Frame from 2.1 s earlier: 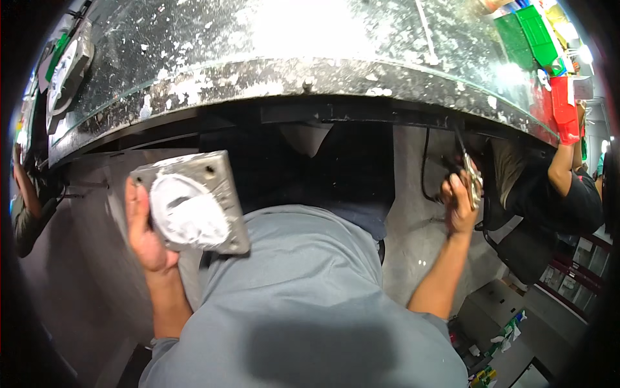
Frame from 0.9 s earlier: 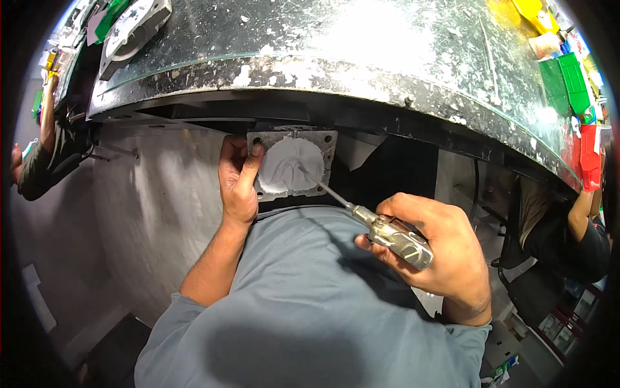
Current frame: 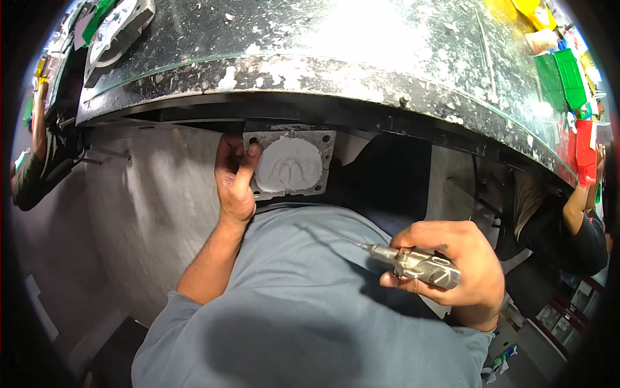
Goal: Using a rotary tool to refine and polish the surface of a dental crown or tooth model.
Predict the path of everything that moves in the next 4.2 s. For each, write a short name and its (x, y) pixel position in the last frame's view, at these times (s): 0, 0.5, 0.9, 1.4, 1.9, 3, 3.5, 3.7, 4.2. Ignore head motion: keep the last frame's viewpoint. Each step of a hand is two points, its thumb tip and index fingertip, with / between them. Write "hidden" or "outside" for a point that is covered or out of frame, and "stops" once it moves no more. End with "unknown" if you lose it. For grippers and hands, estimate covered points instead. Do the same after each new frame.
square metal flask with white plaster mold: (289, 163) (283, 168) (300, 171) (168, 5) outside hidden outside stops
metal air blow gun: (417, 264) (523, 285) (464, 237) (482, 177) (465, 158) (486, 164) (486, 164) (486, 164) hidden
thin metal carving tool: (486, 53) (486, 53) (486, 53) (486, 53) (486, 53) (486, 53) (479, 37) (470, 31) outside
left hand: (254, 149)/(250, 142) (248, 148)/(242, 140) (274, 153)/(265, 142) unknown
right hand: (398, 281)/(405, 254) (498, 289)/(505, 273) (445, 254)/(450, 224) (483, 172)/(480, 166) (463, 155)/(467, 146) (419, 210)/(410, 210) (478, 61)/(497, 70) (472, 57)/(494, 63) outside

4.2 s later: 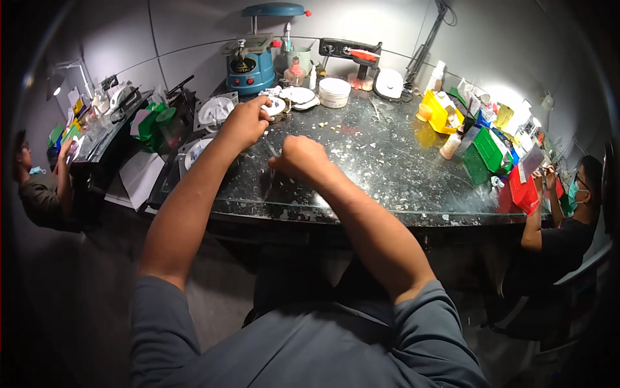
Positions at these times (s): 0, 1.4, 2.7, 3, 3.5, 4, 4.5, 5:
thin metal carving tool: (274, 155) hidden (249, 151) stops
gray rotary handpiece with coiled cord: hidden (424, 58) (437, 137) (414, 103) (402, 119) (388, 134) (381, 136) (381, 137)
small ivory dental crown: (299, 152) (299, 152) (299, 152) (304, 154) (321, 137) (341, 118) (341, 123) (340, 123)
left hand: (265, 124)/(271, 108) (312, 129)/(305, 130) (302, 144)/(300, 134) (301, 151)/(299, 145) (337, 130)/(340, 124) (333, 122)/(334, 117) stops
right hand: (274, 162)/(291, 157) (418, 53)/(417, 64) (425, 123)/(416, 113) (397, 86)/(390, 79) (380, 106)/(378, 98) (359, 126)/(362, 109) (354, 134)/(359, 113) (354, 134)/(359, 113)

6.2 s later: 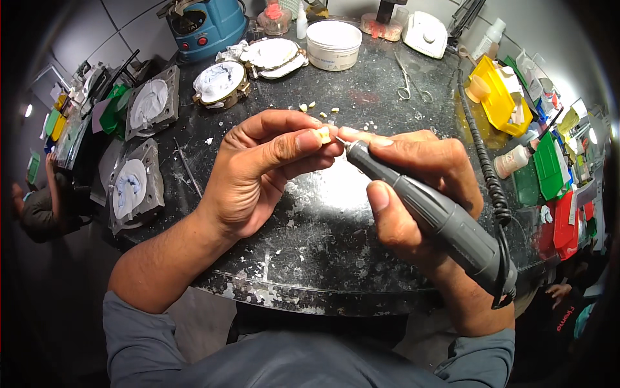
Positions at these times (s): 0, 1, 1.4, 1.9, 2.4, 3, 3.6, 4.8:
gray rotary handpiece with coiled cord: (433, 213) (432, 213) (433, 212) (434, 213) (435, 215) (432, 217) (431, 217) (432, 227)
left hand: (303, 132)/(316, 119) (305, 135)/(315, 124) (303, 137)/(313, 125) (300, 137)/(312, 125) (301, 137)/(311, 126) (303, 139)/(309, 130) (304, 141)/(308, 134) (304, 140)/(309, 136)
right hand: (377, 183)/(392, 142) (375, 187)/(387, 149) (376, 189)/(386, 150) (376, 190)/(387, 151) (371, 193)/(385, 153) (369, 193)/(380, 154) (366, 195)/(380, 156) (365, 200)/(378, 161)

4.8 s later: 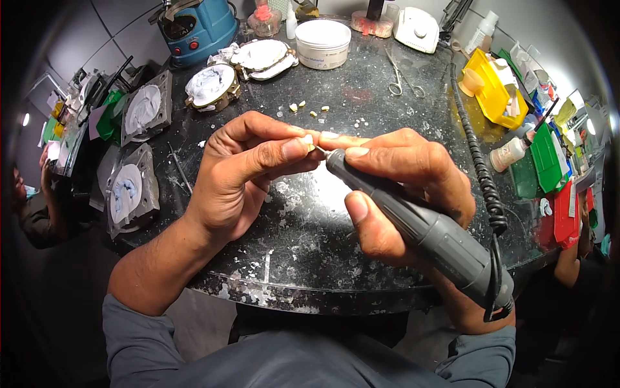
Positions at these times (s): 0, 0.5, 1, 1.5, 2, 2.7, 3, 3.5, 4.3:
small ivory dental crown: (308, 143) (308, 142) (309, 141) (308, 138) (309, 134) (311, 132) (309, 129) (309, 131) (310, 134)
left hand: (289, 139)/(294, 135) (293, 147)/(290, 135) (291, 145)/(288, 134) (290, 140)/(292, 129) (291, 130)/(300, 123) (292, 134)/(308, 118) stops
right hand: (352, 197)/(362, 156) (355, 191)/(362, 153) (356, 193)/(366, 155) (357, 191)/(365, 151) (359, 187)/(369, 143) stops

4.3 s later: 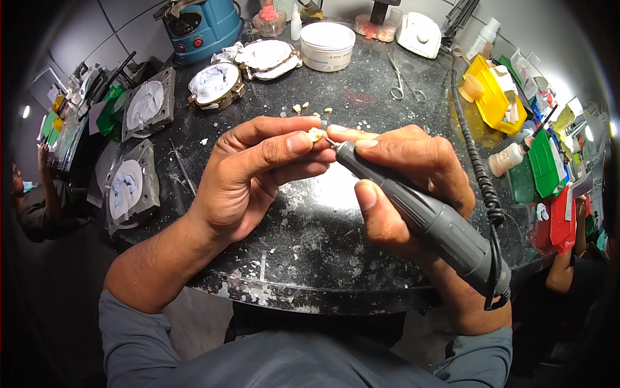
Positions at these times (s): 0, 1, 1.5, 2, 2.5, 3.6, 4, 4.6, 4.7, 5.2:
left hand: (290, 136)/(312, 119) (291, 136)/(313, 119) (289, 131)/(313, 121) (288, 132)/(313, 122) (289, 132)/(313, 122) (289, 131)/(312, 120) (298, 142)/(310, 120) (297, 130)/(308, 113) (300, 133)/(309, 113) (310, 146)/(313, 125)

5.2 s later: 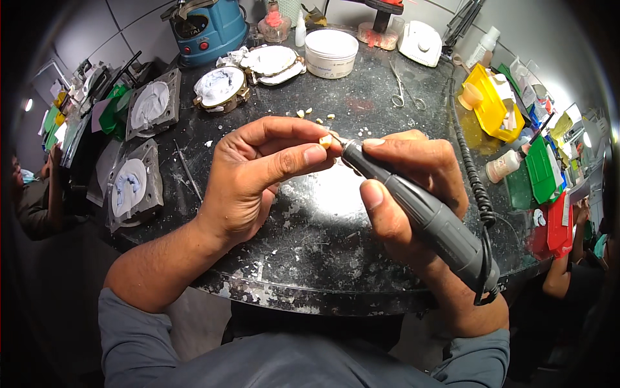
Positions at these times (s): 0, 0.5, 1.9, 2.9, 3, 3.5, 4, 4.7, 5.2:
gray rotary handpiece with coiled cord: (422, 209) (423, 221) (429, 223) (427, 222) (428, 225) (431, 221) (427, 222) stops
left hand: (314, 151)/(317, 131) (310, 154)/(320, 127) (301, 152)/(314, 130) unknown
right hand: (363, 189)/(377, 143) (364, 201)/(381, 153) (370, 201)/(381, 160) (365, 201)/(374, 159) (367, 202)/(376, 160) (368, 198)/(376, 159) (365, 199)/(374, 158) stops

